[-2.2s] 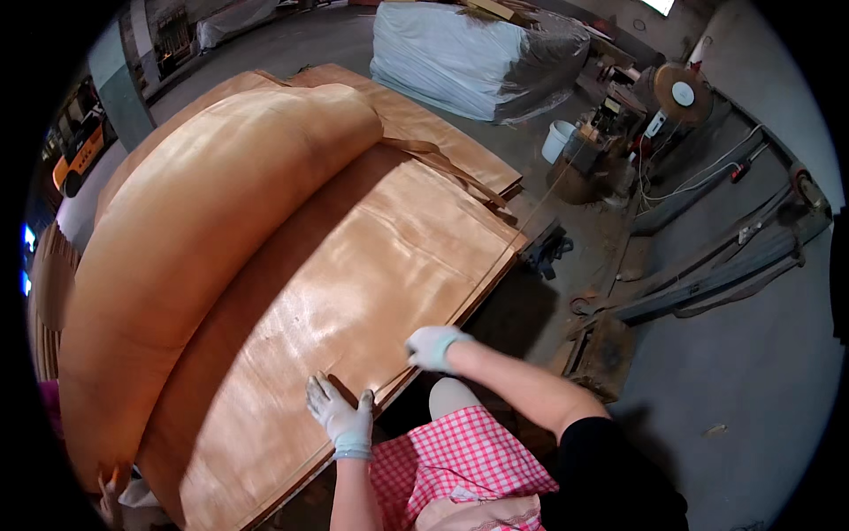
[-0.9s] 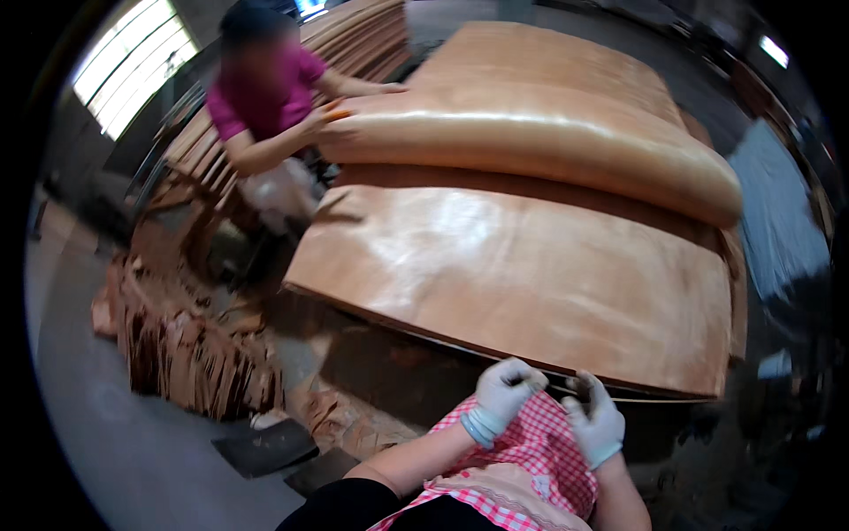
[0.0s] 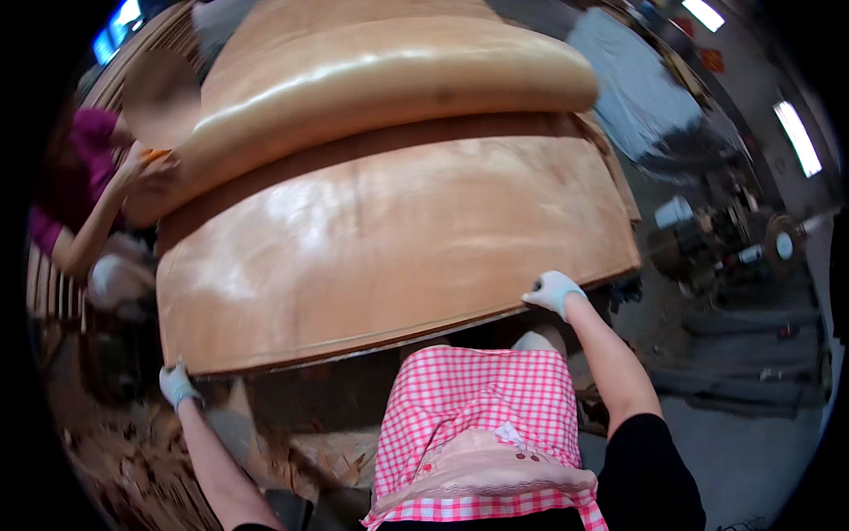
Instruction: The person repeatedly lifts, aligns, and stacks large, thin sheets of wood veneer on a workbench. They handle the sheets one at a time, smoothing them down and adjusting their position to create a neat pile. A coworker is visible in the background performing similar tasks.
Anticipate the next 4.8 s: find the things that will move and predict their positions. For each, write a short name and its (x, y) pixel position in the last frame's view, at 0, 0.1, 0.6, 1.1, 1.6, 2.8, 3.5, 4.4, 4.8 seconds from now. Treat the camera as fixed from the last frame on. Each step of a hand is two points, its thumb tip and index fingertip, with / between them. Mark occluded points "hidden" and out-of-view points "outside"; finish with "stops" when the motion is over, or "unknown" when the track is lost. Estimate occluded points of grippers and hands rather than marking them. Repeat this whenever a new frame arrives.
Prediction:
thin brown veneer tape: (365, 340) (389, 332) (501, 310) (557, 290) (624, 287) (335, 342) (482, 310) (659, 276) (600, 319)
left hand: (181, 359)/(177, 363) (186, 351)/(169, 361) (493, 303)/(477, 262) (473, 308)/(456, 267) (533, 329)/(525, 314) (191, 356)/(188, 360) (422, 298)/(396, 270) (488, 305)/(464, 261) (543, 352)/(542, 340)
right hand: (525, 301)/(538, 296) (534, 305)/(546, 302) (515, 305)/(522, 301) (622, 270)/(621, 267) (571, 308)/(568, 303) (536, 300)/(543, 295) (514, 299)/(523, 294) (636, 270)/(637, 273) (541, 352)/(539, 346)

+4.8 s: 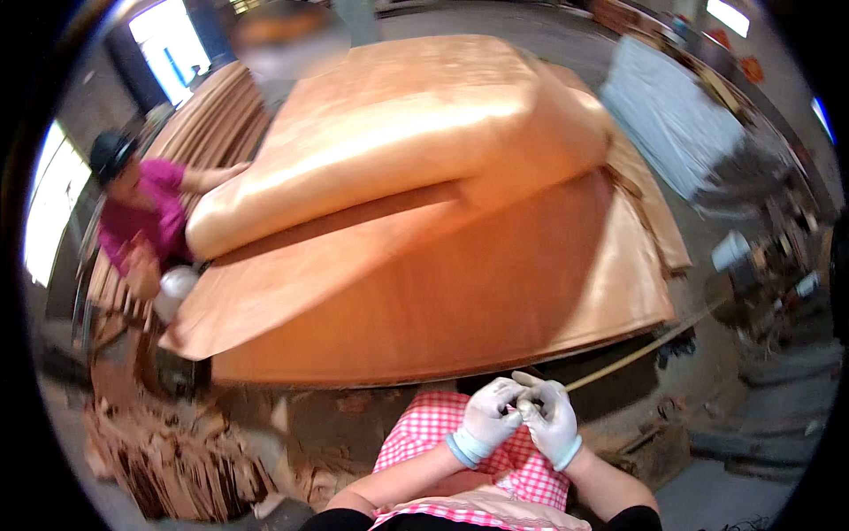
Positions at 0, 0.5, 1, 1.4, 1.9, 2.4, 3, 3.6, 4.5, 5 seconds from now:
thin brown veneer tape: (590, 377) (397, 378) (380, 375) (434, 375) (564, 346) (707, 322) (570, 385) (373, 374) (390, 375) (515, 357)
left hand: (526, 406)/(526, 394) (289, 375)/(286, 374) (234, 367)/(233, 366) (245, 336)/(219, 330) (507, 351)/(488, 307) (507, 355)/(489, 311) (500, 421)/(497, 405) (282, 373)/(280, 373) (228, 371)/(212, 374) (475, 348)/(456, 309)
right hand: (519, 406)/(520, 400) (560, 364)/(561, 361) (564, 350)/(583, 347) (542, 350)/(560, 348) (574, 342)/(574, 340) (664, 323)/(670, 324) (491, 417)/(498, 412) (524, 364)/(526, 360) (547, 353)/(564, 349) (533, 354)/(547, 352)

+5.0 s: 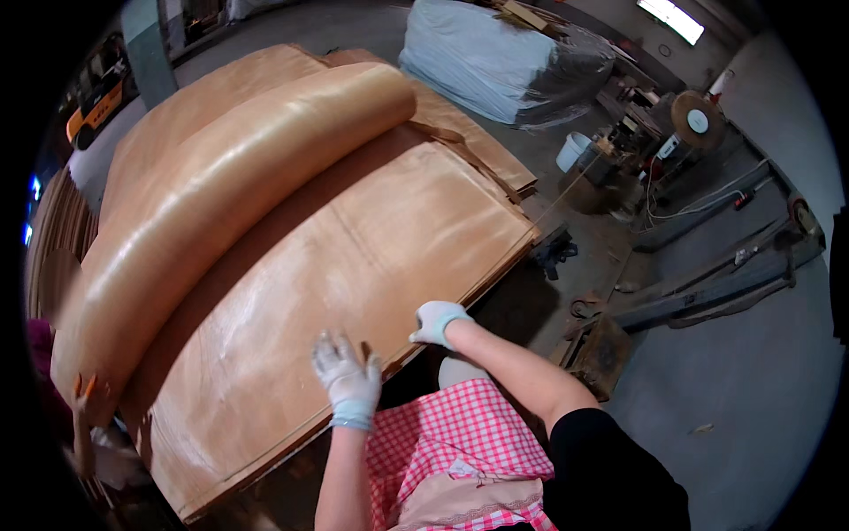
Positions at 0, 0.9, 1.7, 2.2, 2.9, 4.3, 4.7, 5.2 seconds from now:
thin brown veneer tape: (401, 352) (564, 225) (310, 429) (281, 446) (396, 360) (464, 358) (317, 440) (265, 458)
left hand: (358, 365)/(319, 339) (383, 361)/(350, 335) (242, 473)/(240, 476) (187, 498)/(189, 504) (361, 368)/(316, 346) (418, 410)/(411, 405) (244, 480)/(244, 484) (184, 501)/(186, 506)
right hand: (416, 340)/(428, 330) (527, 240)/(532, 241) (429, 352)/(428, 348) (432, 329)/(445, 316) (407, 344)/(420, 333) (411, 420)/(405, 412) (435, 360)/(434, 359) (407, 358)/(416, 347)

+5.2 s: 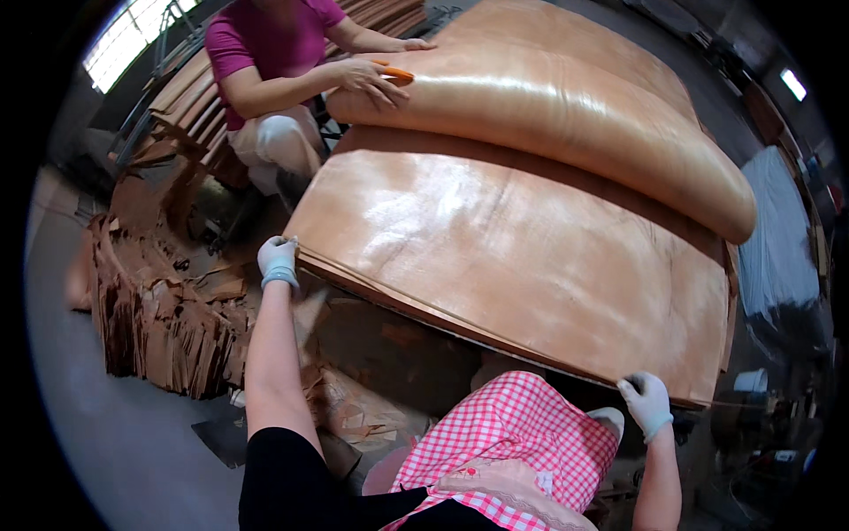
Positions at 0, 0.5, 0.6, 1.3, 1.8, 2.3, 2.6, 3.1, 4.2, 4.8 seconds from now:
thin brown veneer tape: (444, 316) (481, 330) (517, 340) (649, 384) (715, 412) (651, 427) (555, 376) (435, 316) (556, 358) (648, 383)
left hand: (291, 240)/(285, 244) (289, 242)/(263, 238) (307, 229)/(272, 220) (579, 357)/(581, 309) (591, 361)/(595, 332) (588, 421)/(590, 411) (501, 351)/(498, 352) (288, 244)/(285, 246) (458, 282)/(444, 245) (575, 358)/(586, 314)
right hand: (619, 383)/(626, 383) (615, 375)/(626, 380) (614, 375)/(623, 382) (690, 395)/(689, 393) (690, 398)/(688, 401) (593, 424)/(595, 403) (604, 402)/(602, 401) (622, 384)/(628, 386) (609, 373)/(617, 374) (686, 395)/(685, 392)

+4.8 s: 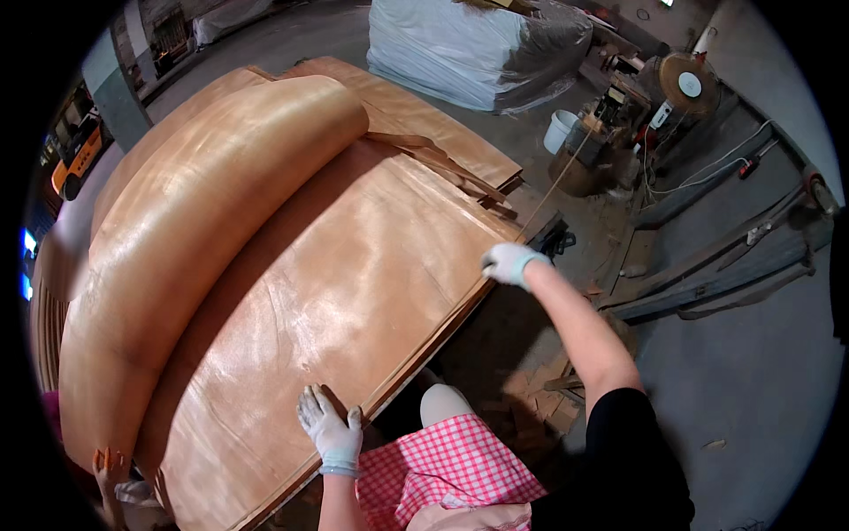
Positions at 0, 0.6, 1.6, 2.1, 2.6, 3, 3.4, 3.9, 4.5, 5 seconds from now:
thin brown veneer tape: (431, 335) (514, 264) (274, 497) (297, 471) (385, 386) (431, 333) (531, 246) (417, 446) (303, 476) (272, 501)
left hand: (354, 412)/(312, 386) (385, 414)/(364, 404) outside outside (363, 399)/(312, 382) (352, 411)/(302, 390) (360, 407)/(329, 397) (392, 476)/(386, 466) (245, 513)/(249, 517) outside
right hand: (487, 276)/(486, 270) (471, 311)/(473, 307) (413, 362)/(419, 352) (393, 382)/(408, 363) (391, 378)/(398, 368) (503, 254)/(503, 248) (494, 271)/(498, 268) (379, 496)/(369, 471) (422, 381)/(421, 382) (382, 411)/(389, 400)

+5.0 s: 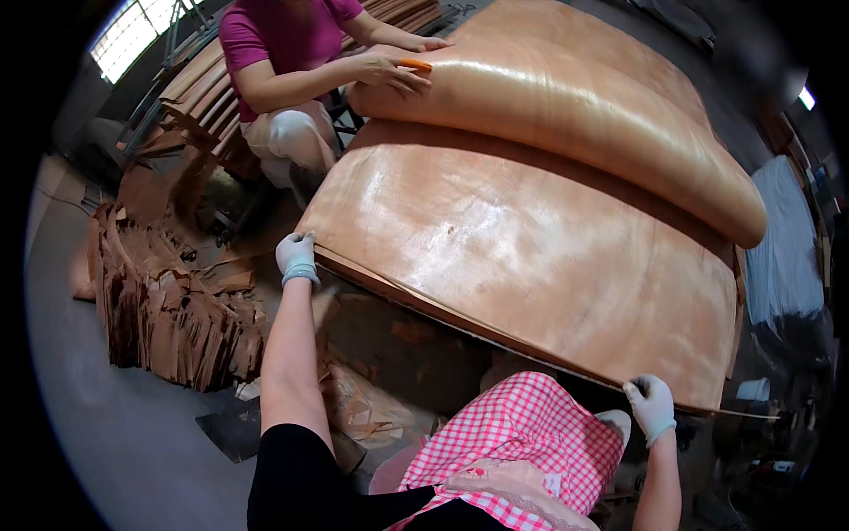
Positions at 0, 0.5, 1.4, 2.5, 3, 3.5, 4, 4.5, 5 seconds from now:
thin brown veneer tape: (458, 316) (505, 336) (658, 389) (649, 431) (526, 343) (454, 314) (516, 337) (613, 376) (655, 390)
left hand: (309, 235)/(302, 239) (306, 236)/(278, 238) (596, 364)/(602, 318) (592, 423)/(591, 419) (396, 283)/(392, 282) (312, 238)/(305, 241) (315, 231)/(282, 223) (607, 362)/(614, 320) (590, 362)/(603, 319)
right hand: (628, 388)/(632, 388) (633, 382)/(642, 383) (700, 403)/(700, 401) (596, 427)/(601, 404) (661, 403)/(661, 402) (610, 378)/(614, 380) (627, 381)/(635, 383) (624, 375)/(625, 375) (702, 404)/(702, 402)

